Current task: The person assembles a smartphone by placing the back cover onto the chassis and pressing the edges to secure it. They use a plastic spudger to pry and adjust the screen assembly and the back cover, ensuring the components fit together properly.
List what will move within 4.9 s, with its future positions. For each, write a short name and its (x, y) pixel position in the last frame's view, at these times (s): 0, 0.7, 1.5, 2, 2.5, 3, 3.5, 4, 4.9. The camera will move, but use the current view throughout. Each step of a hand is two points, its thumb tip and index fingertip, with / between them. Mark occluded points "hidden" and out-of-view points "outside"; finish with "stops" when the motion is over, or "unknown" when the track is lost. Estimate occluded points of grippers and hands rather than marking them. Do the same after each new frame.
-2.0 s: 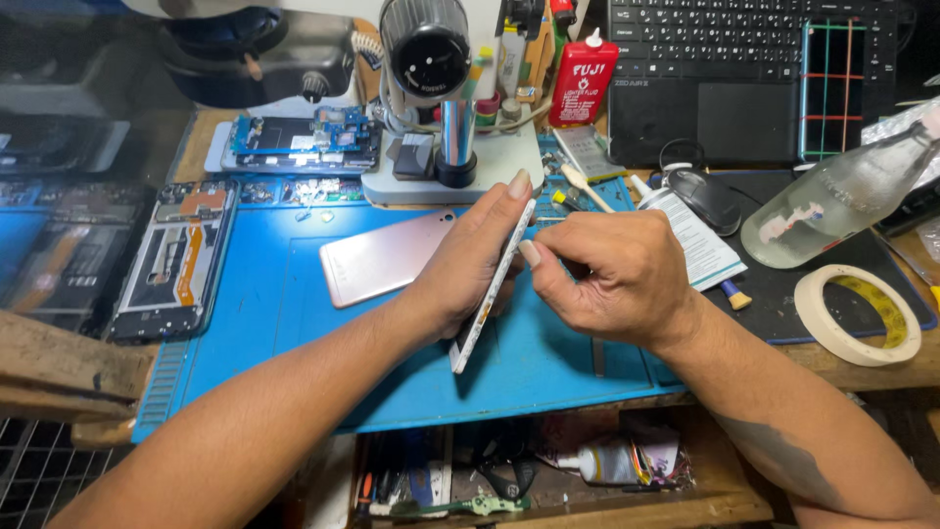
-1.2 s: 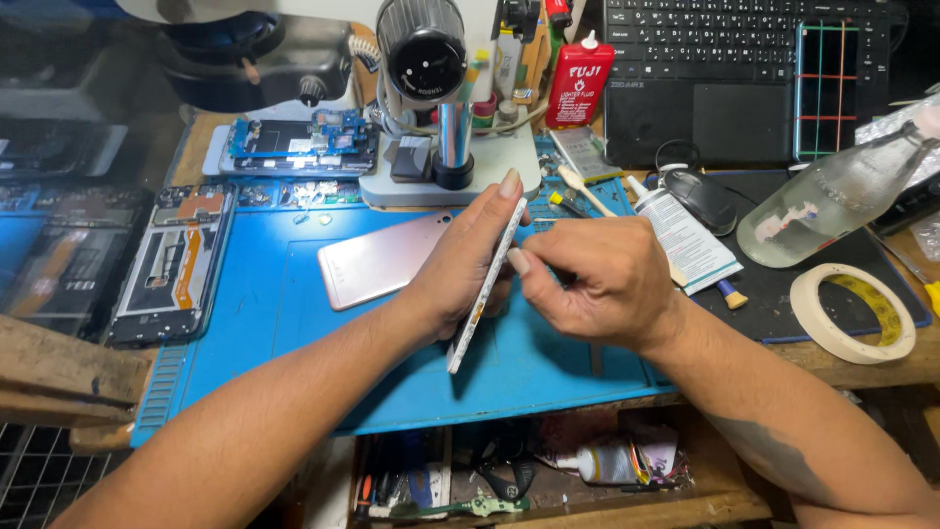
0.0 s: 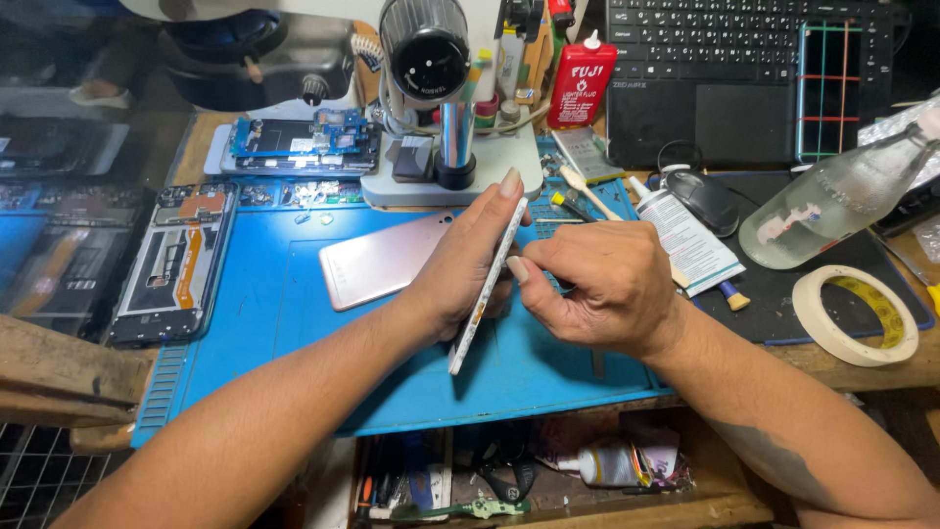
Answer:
open smartphone chassis: (489, 285) (487, 282) (484, 284) (487, 286) (483, 285) (481, 295) (486, 282) (472, 321) (471, 334)
thin metal pry tool: hidden hidden (502, 272) hidden hidden hidden hidden hidden (574, 214)
left hand: (506, 175)/(525, 224) (506, 174)/(525, 222) (497, 174)/(517, 222) (503, 176)/(523, 224) (499, 183)/(540, 228) (498, 188)/(536, 224) (466, 204)/(536, 265) (453, 345)/(456, 317) (444, 359)/(448, 328)
right hand: (517, 262)/(529, 266) (516, 268)/(524, 275) (517, 273)/(530, 270) (514, 275)/(526, 270) (541, 251)/(577, 189) (536, 249)/(544, 181) (526, 261)/(540, 234) (559, 274)/(569, 235) (572, 215)/(573, 204)

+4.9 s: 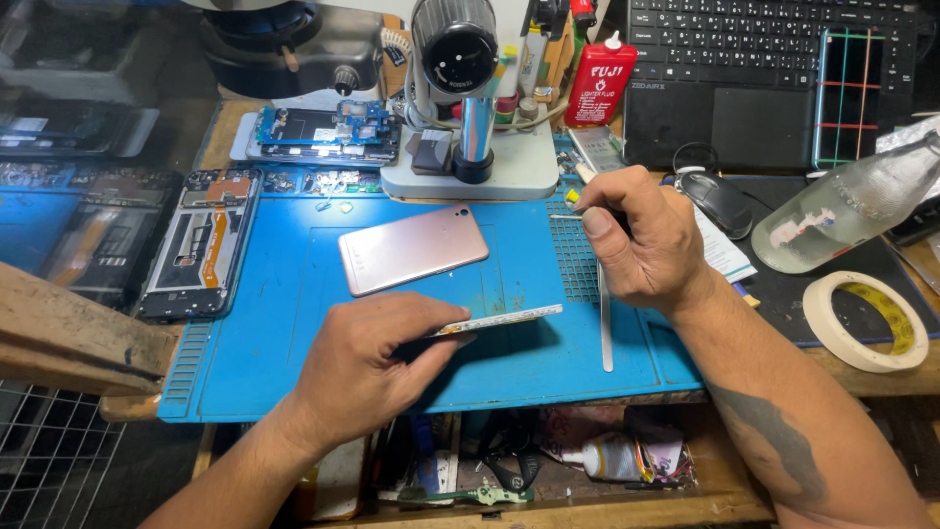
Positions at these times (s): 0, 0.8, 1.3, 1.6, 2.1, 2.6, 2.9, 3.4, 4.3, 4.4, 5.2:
open smartphone chassis: (485, 323) (471, 308) (463, 316) (462, 324) (460, 319) (463, 325) (460, 330) (450, 282) (486, 259) (483, 254) (480, 264)
thin metal pry tool: (590, 210) (585, 203) (625, 189) (628, 193) (595, 206) (580, 205) (571, 215) (529, 320) (514, 249) (507, 250) hidden
left hand: (458, 346)/(463, 317) (455, 333)/(456, 309) (451, 331)/(448, 313) (454, 338)/(451, 321) (450, 337)/(441, 279) (467, 370)/(442, 286) (444, 379)/(428, 259) (436, 280)/(399, 177) (493, 152)/(531, 158) (482, 150)/(523, 163) (498, 156)/(536, 198)
right hand: (589, 211)/(590, 201) (586, 206)/(588, 198) (786, 209)/(601, 180) (804, 211)/(601, 191) (543, 225)/(574, 181) (552, 231)/(572, 187) (535, 256)/(554, 208) (492, 331)/(507, 307) (522, 253)/(524, 246) (515, 252)/(521, 247) (497, 269)/(503, 268)

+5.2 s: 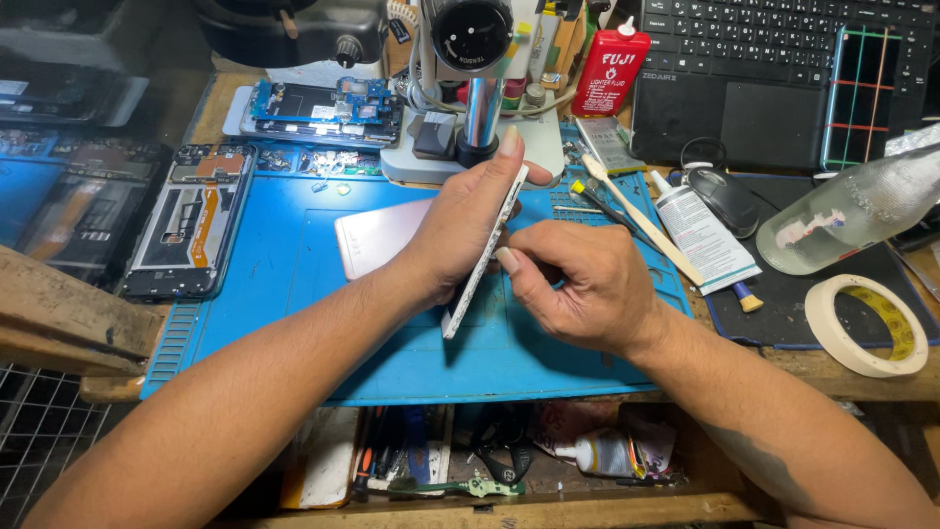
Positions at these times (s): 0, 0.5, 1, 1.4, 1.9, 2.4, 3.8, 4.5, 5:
right hand: (505, 259)/(511, 258) (500, 270)/(508, 265) (501, 263)/(508, 261) (507, 266)/(519, 266) (505, 266)/(511, 264) (505, 264)/(516, 270) (500, 270)/(509, 279) stops

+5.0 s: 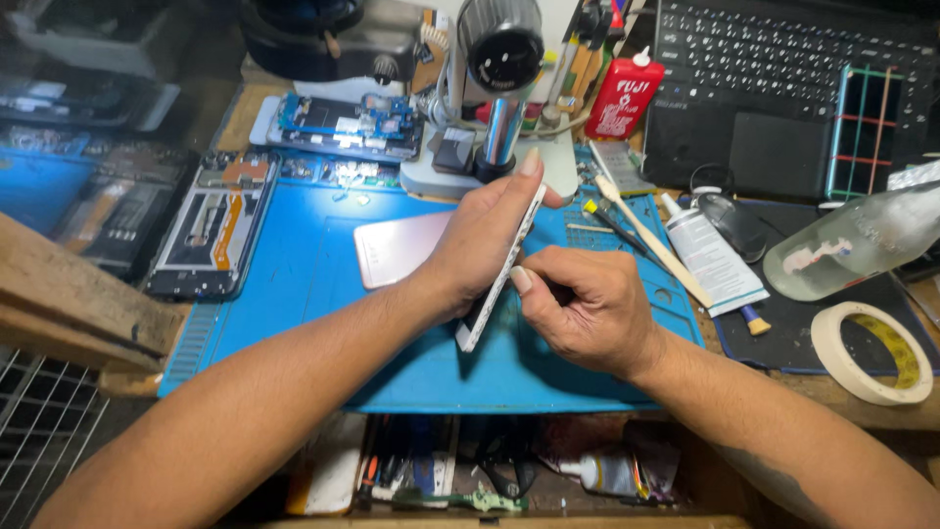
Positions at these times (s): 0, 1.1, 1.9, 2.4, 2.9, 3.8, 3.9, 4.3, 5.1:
open smartphone chassis: (502, 269) (503, 266) (502, 267) (499, 268) (503, 264) (504, 263) (500, 267) (489, 281) (406, 281)
left hand: (532, 163)/(559, 209) (525, 166)/(550, 208) (524, 167)/(547, 210) (524, 162)/(549, 210) (526, 162)/(551, 209) (526, 163)/(553, 208) (531, 158)/(555, 206) (540, 179)/(563, 186) (443, 297)/(439, 255)
right hand: (516, 279)/(523, 285) (511, 289)/(519, 295) (509, 296)/(515, 298) (513, 287)/(517, 289) (500, 320)/(510, 317) (519, 276)/(526, 282) (520, 273)/(526, 282) (616, 187)/(605, 188) (552, 266)/(541, 236)

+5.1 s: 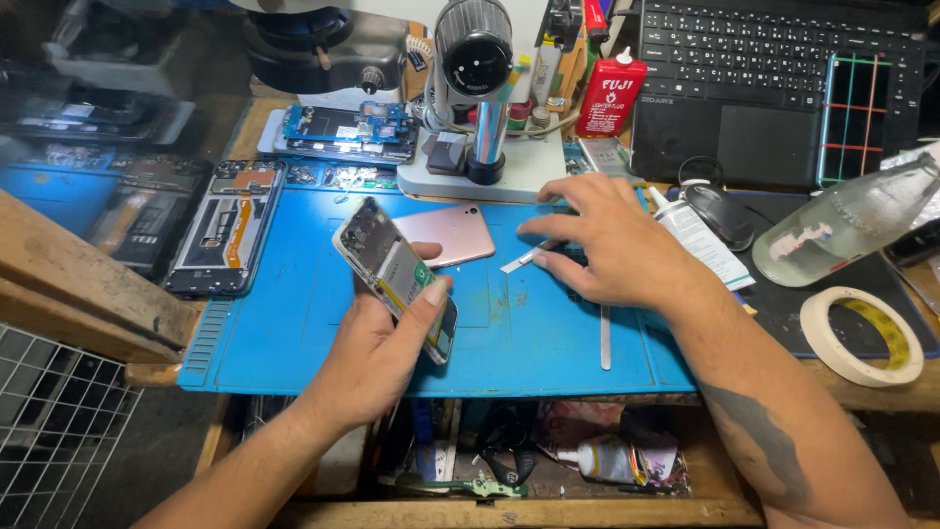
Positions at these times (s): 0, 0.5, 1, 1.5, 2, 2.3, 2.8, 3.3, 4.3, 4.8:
open smartphone chassis: (397, 276) (474, 340) (474, 336) (474, 336) (474, 336) (474, 336) (474, 336) hidden hidden hidden
pink phone back cover: (445, 235) (445, 235) (445, 235) (424, 251) (416, 276) (405, 258) (440, 289) (471, 328) (460, 326) (459, 328)
thin metal pry tool: (526, 259) (545, 227) (545, 219) (539, 222) (558, 226) stops
left hand: (436, 293)/(433, 254) (472, 353)/(497, 310) (448, 316)/(456, 233) (400, 292)/(381, 185) (382, 333)/(355, 209) (379, 319)/(338, 191) (405, 349)/(384, 209) (436, 386)/(438, 250) (427, 369)/(422, 319) (429, 372)/(421, 323)
right hand: (543, 263)/(531, 235) (551, 223)/(562, 203) (547, 224)/(558, 203) (542, 231)/(554, 213) (567, 200)/(577, 180) (585, 199)/(587, 181) (554, 213)/(575, 167) (550, 368)/(522, 276) (550, 361)/(526, 285) (542, 370)/(525, 293)

